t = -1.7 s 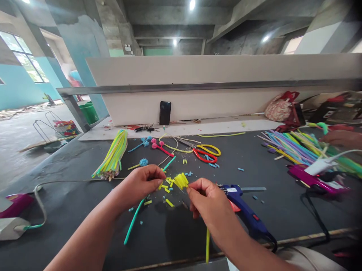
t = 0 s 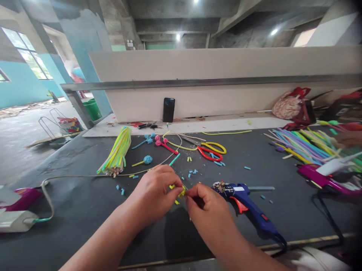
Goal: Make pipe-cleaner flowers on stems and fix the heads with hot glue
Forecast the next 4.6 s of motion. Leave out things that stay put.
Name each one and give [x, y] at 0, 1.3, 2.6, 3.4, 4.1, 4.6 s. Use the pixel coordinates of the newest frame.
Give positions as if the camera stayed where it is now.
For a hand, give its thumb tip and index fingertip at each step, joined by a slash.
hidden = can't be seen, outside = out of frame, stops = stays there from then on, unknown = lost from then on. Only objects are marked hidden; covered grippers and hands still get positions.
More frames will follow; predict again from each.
yellow pipe-cleaner flower on stem: [182, 192] [187, 179] [176, 209] [175, 193] [158, 175] [167, 190]
left hand: [180, 186]/[184, 193] [189, 184]/[182, 183] [185, 223]/[183, 232] [178, 201]/[171, 211] [158, 182]/[153, 188] [163, 195]/[158, 201]
right hand: [189, 196]/[185, 202] [191, 187]/[195, 194] [182, 207]/[185, 210] [188, 198]/[190, 201] [189, 223]/[181, 226] [221, 217]/[214, 219]

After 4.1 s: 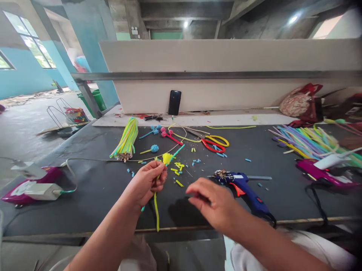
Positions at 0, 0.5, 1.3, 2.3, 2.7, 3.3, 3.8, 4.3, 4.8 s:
yellow pipe-cleaner flower on stem: [167, 160] [176, 171] [181, 171] [198, 177] [193, 173] [198, 175] [196, 177] [195, 178] [194, 181]
short yellow pipe-cleaner piece: hidden [212, 197] [199, 167] [203, 173] hidden hidden hidden hidden hidden
left hand: [167, 165]/[162, 171] [172, 175]/[167, 180] [179, 172]/[174, 171] [187, 183]/[191, 185] [188, 176]/[187, 179] [192, 180]/[194, 181] [192, 183]/[191, 178] [191, 181]/[192, 180] [187, 180]/[193, 182]
right hand: [193, 199]/[187, 202] [221, 199]/[214, 201] [204, 166]/[201, 170] [211, 170]/[210, 177] [199, 175]/[194, 158] [195, 179]/[197, 175] [195, 177]/[196, 176] stops

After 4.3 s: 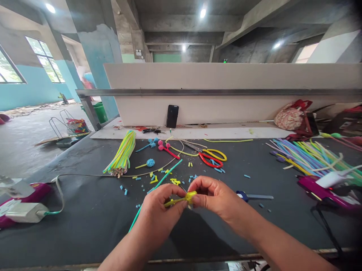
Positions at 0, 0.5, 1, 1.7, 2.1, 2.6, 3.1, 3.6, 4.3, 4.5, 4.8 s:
left hand: [185, 201]/[186, 200] [181, 200]/[187, 203] [184, 194]/[180, 194] [184, 197]/[183, 195] [182, 206]/[189, 197] [183, 204]/[189, 207] [180, 202]/[181, 200] [187, 198]/[185, 193] [184, 204]/[190, 208] [185, 204]/[192, 213] [183, 206]/[187, 213]
right hand: [187, 196]/[191, 195] [188, 196]/[191, 197] [195, 183]/[185, 180] [189, 196]/[191, 196] [190, 195]/[193, 194] [192, 199]/[193, 199] [191, 193]/[183, 185] [192, 198]/[193, 197] [191, 196]/[193, 196] [191, 198]/[193, 198] [189, 202]/[189, 199]

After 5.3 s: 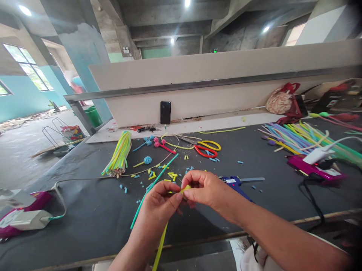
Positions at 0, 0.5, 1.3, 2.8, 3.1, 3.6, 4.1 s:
yellow pipe-cleaner flower on stem: [185, 190] [184, 192] [179, 196] [186, 185] [185, 188] [185, 186] [184, 183]
left hand: [184, 193]/[179, 190] [183, 195]/[177, 197] [183, 200]/[176, 196] [185, 182]/[189, 185] [184, 185]/[187, 195] [181, 184]/[181, 192] [182, 181]/[179, 189]
right hand: [185, 193]/[184, 191] [184, 197]/[180, 192] [185, 203]/[178, 194] [185, 189]/[184, 182] [185, 192]/[186, 187] [183, 186]/[181, 183] [182, 184]/[182, 184]

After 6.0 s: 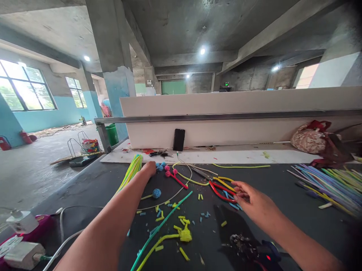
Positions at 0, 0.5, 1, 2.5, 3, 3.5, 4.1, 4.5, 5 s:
blue three-headed pipe-cleaner flower: [160, 167] [157, 169] [163, 199] [177, 239] [182, 236] [182, 234] [179, 228] stops
left hand: [164, 162]/[163, 159] [156, 181]/[161, 175] [163, 198]/[165, 202] [184, 251]/[187, 249] [186, 254]/[177, 258] [188, 251]/[180, 256] [185, 239]/[181, 243] [186, 239]/[181, 242] [186, 237]/[182, 240]
right hand: [237, 194]/[230, 185] [209, 207]/[201, 197] [205, 224]/[198, 215] [203, 253]/[197, 263] [202, 250]/[190, 254] [205, 256]/[200, 270] [204, 238]/[195, 245] [200, 249]/[189, 251] [202, 245]/[190, 252]

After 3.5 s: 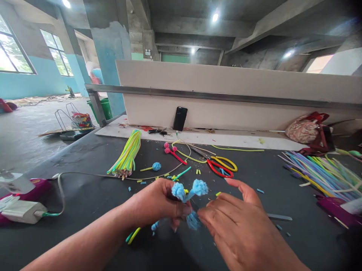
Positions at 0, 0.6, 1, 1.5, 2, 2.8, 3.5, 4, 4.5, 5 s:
blue three-headed pipe-cleaner flower: [188, 199] [185, 194] [186, 194] [184, 194] [183, 190] [180, 193] [185, 197] [187, 202] stops
left hand: [195, 212]/[187, 217] [193, 203]/[188, 206] [193, 203]/[188, 206] [194, 201]/[189, 204] [191, 196]/[188, 200] [189, 201]/[189, 202] [191, 206]/[192, 205] [198, 209]/[196, 208] [199, 209]/[198, 212] [202, 211]/[200, 215]
right hand: [211, 217]/[205, 227] [213, 203]/[204, 208] [207, 212]/[196, 212] [209, 209]/[198, 214] [214, 207]/[203, 205] [214, 211]/[211, 221] [202, 213]/[202, 226] [219, 218]/[215, 232] [217, 212]/[212, 224] [221, 217]/[212, 226]

